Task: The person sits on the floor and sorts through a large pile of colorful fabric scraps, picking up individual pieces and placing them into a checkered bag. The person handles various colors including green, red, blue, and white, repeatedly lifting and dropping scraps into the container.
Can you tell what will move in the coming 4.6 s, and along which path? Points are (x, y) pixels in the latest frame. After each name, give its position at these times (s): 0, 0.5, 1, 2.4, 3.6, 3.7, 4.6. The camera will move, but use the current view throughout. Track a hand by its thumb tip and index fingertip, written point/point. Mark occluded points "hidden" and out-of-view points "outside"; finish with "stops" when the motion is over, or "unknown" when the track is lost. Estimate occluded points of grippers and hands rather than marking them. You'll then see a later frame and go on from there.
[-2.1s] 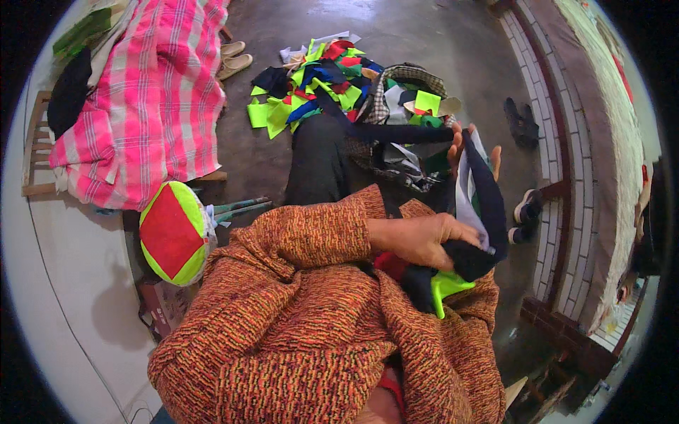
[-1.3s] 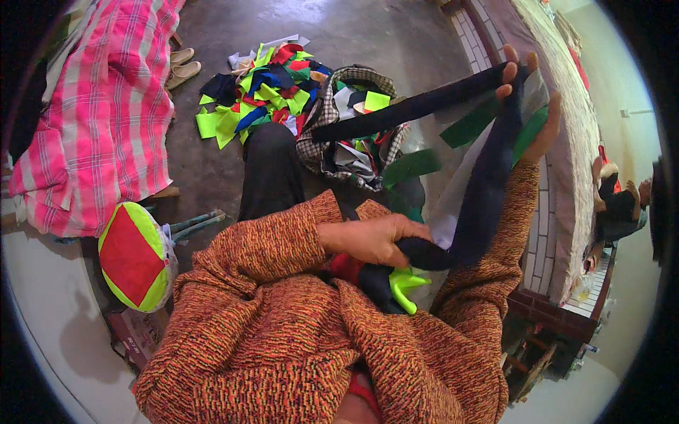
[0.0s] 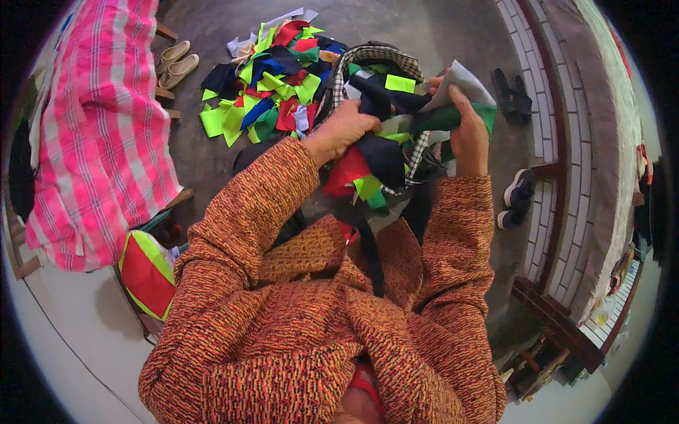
bundle of navy, gray and green fabric scraps: (401, 122) (400, 86) (402, 80) (407, 78) (411, 77) (411, 77) (403, 79)
bright red fabric scrap: (346, 173) (359, 140) (370, 136) (366, 120) (372, 109) (372, 108) (378, 106)
left hand: (383, 125)/(386, 111) (385, 91)/(381, 80) (393, 89)/(397, 77) (374, 75)/(374, 63) (375, 91)/(379, 71) stops
right hand: (456, 86)/(441, 77) (436, 90)/(430, 81) (387, 109)/(382, 107) (447, 89)/(438, 81) (421, 86)/(418, 84) (421, 86)/(418, 84) (391, 95)/(396, 87)

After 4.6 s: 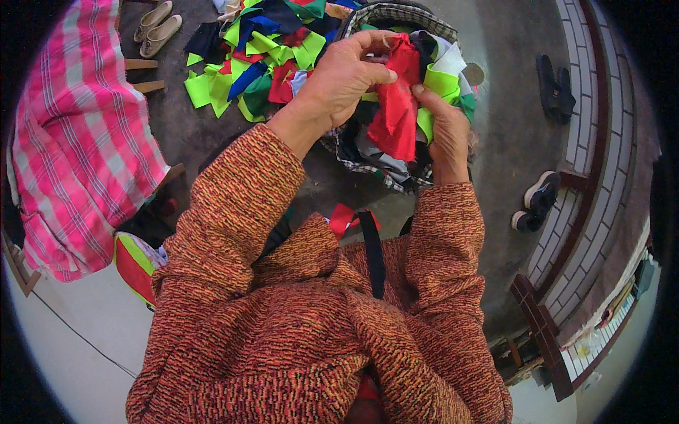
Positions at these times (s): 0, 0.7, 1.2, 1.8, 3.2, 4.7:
bundle of navy, gray and green fabric scraps: (441, 79) (520, 58) (406, 44) (399, 50) stops
bright red fabric scrap: (397, 101) (471, 56) hidden hidden hidden hidden
left hand: (393, 76)/(398, 43) (415, 117)/(423, 105) (408, 159)/(409, 145) (385, 50)/(397, 59) (479, 397)/(506, 379) (415, 131)/(424, 130)
right hand: (418, 87)/(427, 72) (497, 63)/(500, 59) (382, 87)/(405, 88) (412, 135)/(414, 110) (364, 149)/(364, 128) (374, 166)/(368, 152)

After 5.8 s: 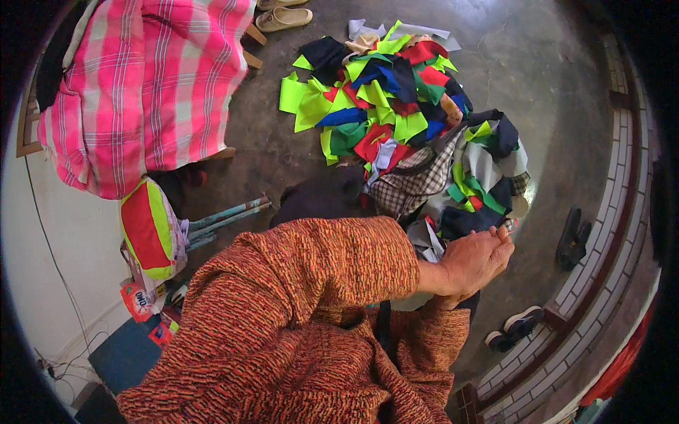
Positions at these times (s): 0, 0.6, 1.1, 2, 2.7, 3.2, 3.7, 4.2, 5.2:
beige fabric piece: (362, 45) (362, 45) (362, 45) (362, 45) (356, 39) (356, 67) (356, 107) (365, 108) (555, 181)
blue fabric scrap: (342, 118) (342, 118) (342, 118) (342, 118) (342, 118) (342, 118) (338, 117) (367, 126) (531, 203)
left hand: (505, 257)/(504, 236) (490, 253)/(484, 244) (434, 106)/(426, 91) (364, 73)/(358, 58) (357, 54)/(347, 42) (342, 68)/(331, 48) (350, 126)/(328, 106) (371, 143)/(360, 132) (467, 195)/(511, 173)
right hand: (494, 267)/(508, 247) (501, 270)/(512, 240) (491, 240)/(486, 229) (475, 238)/(468, 232) (460, 239)/(455, 236) (455, 241)/(451, 238) (456, 240)/(450, 237) (452, 241)/(447, 238) (469, 278)/(497, 222)

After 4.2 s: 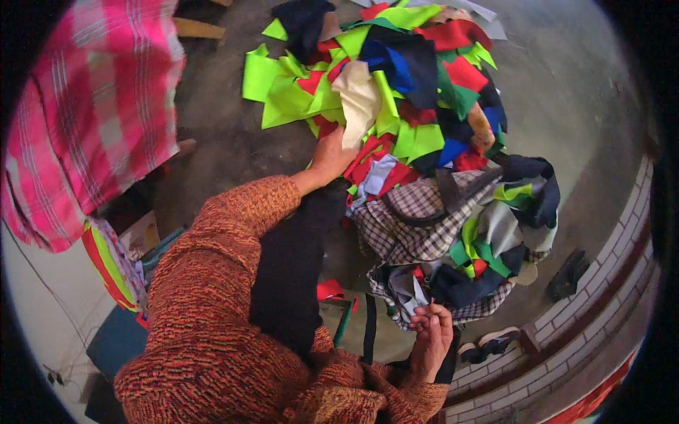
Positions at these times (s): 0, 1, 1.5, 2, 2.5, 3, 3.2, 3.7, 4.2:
beige fabric piece: (358, 101) (562, 385) (486, 375) (492, 382) (497, 389) (499, 374) stops
rounded neon green fabric piece: hidden (524, 199) (476, 274) (458, 284) (486, 255) (485, 240) stops
blue fabric scrap: (353, 155) (518, 396) (497, 355) (501, 362) (503, 366) (503, 358) (495, 350) (501, 338) (501, 313)
left hand: (361, 149)/(348, 130) (453, 387)/(515, 400) (460, 393)/(496, 390) (495, 346)/(498, 314) (479, 340)/(507, 304) (471, 387)/(492, 369) (463, 373)/(479, 361) (480, 369)/(495, 343) (489, 348)/(486, 333)
right hand: (436, 317)/(433, 308) (426, 417)/(490, 347) (488, 372)/(494, 341) (500, 380)/(505, 349) (504, 388)/(511, 356) (495, 374)/(521, 354) (495, 375)/(518, 352) (486, 382)/(521, 358) (486, 376)/(520, 354)

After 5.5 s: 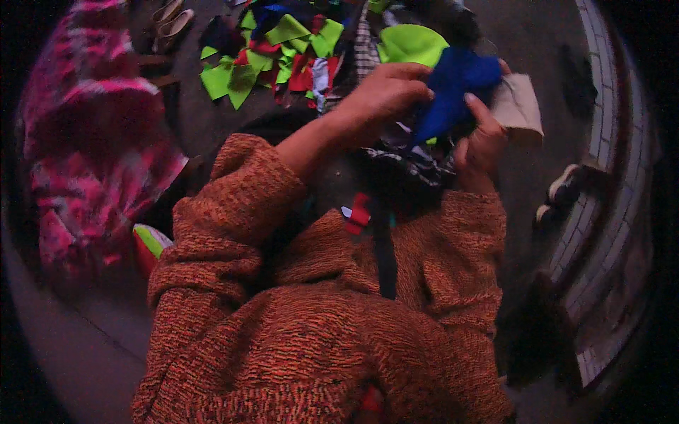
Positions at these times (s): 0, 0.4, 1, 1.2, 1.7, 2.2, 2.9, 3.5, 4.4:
beige fabric piece: (516, 108) (527, 109) (441, 63) (440, 63) (440, 63) (440, 63) (440, 63) hidden hidden
blue fabric scrap: (454, 90) (470, 85) (404, 85) (404, 85) (404, 85) (404, 85) (404, 85) hidden hidden
dark red fabric piece: hidden hidden hidden hidden hidden hidden (209, 14) (456, 92) (493, 97)
pointed neon green fabric scrap: hidden hidden hidden hidden hidden hidden outside (485, 22) (514, 58)
white fabric scrap: hidden hidden hidden hidden hidden hidden hidden (533, 73) (500, 51)
left hand: (434, 96)/(437, 83) (443, 98)/(437, 77) outside outside (297, 70)/(283, 69) (316, 64)/(300, 56) (147, 13)/outside (409, 25)/(432, 28) (481, 98)/(469, 58)
right hand: (475, 92)/(494, 68) (483, 94)/(496, 74) (445, 95)/(443, 95) (435, 99)/(434, 94) (426, 132)/(427, 113) (415, 146)/(418, 117) (394, 121)/(398, 88) (516, 104)/(493, 76) (534, 119)/(504, 82)

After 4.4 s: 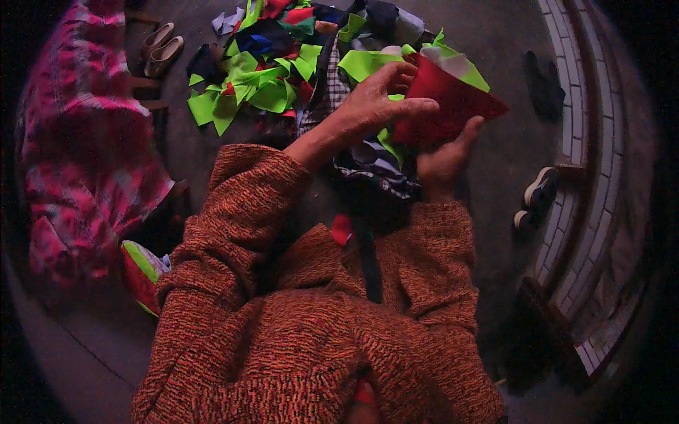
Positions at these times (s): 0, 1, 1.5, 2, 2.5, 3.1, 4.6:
dark red fabric piece: (446, 104) (397, 112) (393, 110) (368, 98) (338, 61) (345, 80) (379, 120)
pointed neon green fabric scrap: (462, 66) (420, 51) (470, 83) (483, 97) (459, 104) (416, 104) (408, 145)
dark green fabric scrap: hidden hidden (449, 107) (458, 113) (393, 89) hidden hidden
folded neon green fabric scrap: hidden (411, 70) (400, 58) (379, 50) (366, 39) (369, 52) hidden
white fabric scrap: (448, 61) (378, 56) (360, 52) (334, 41) hidden hidden (401, 74)
left hand: (429, 104)/(420, 72) (381, 72)/(397, 81) (370, 67)/(387, 70) (340, 47)/(369, 44) (294, 22)/(324, 14) (320, 32)/(347, 30) (362, 61)/(386, 70)
right hand: (483, 115)/(456, 89) (450, 103)/(446, 85) (485, 112)/(470, 92) (496, 120)/(482, 100) (490, 104)/(490, 94) (448, 101)/(454, 102) (429, 96)/(436, 81)

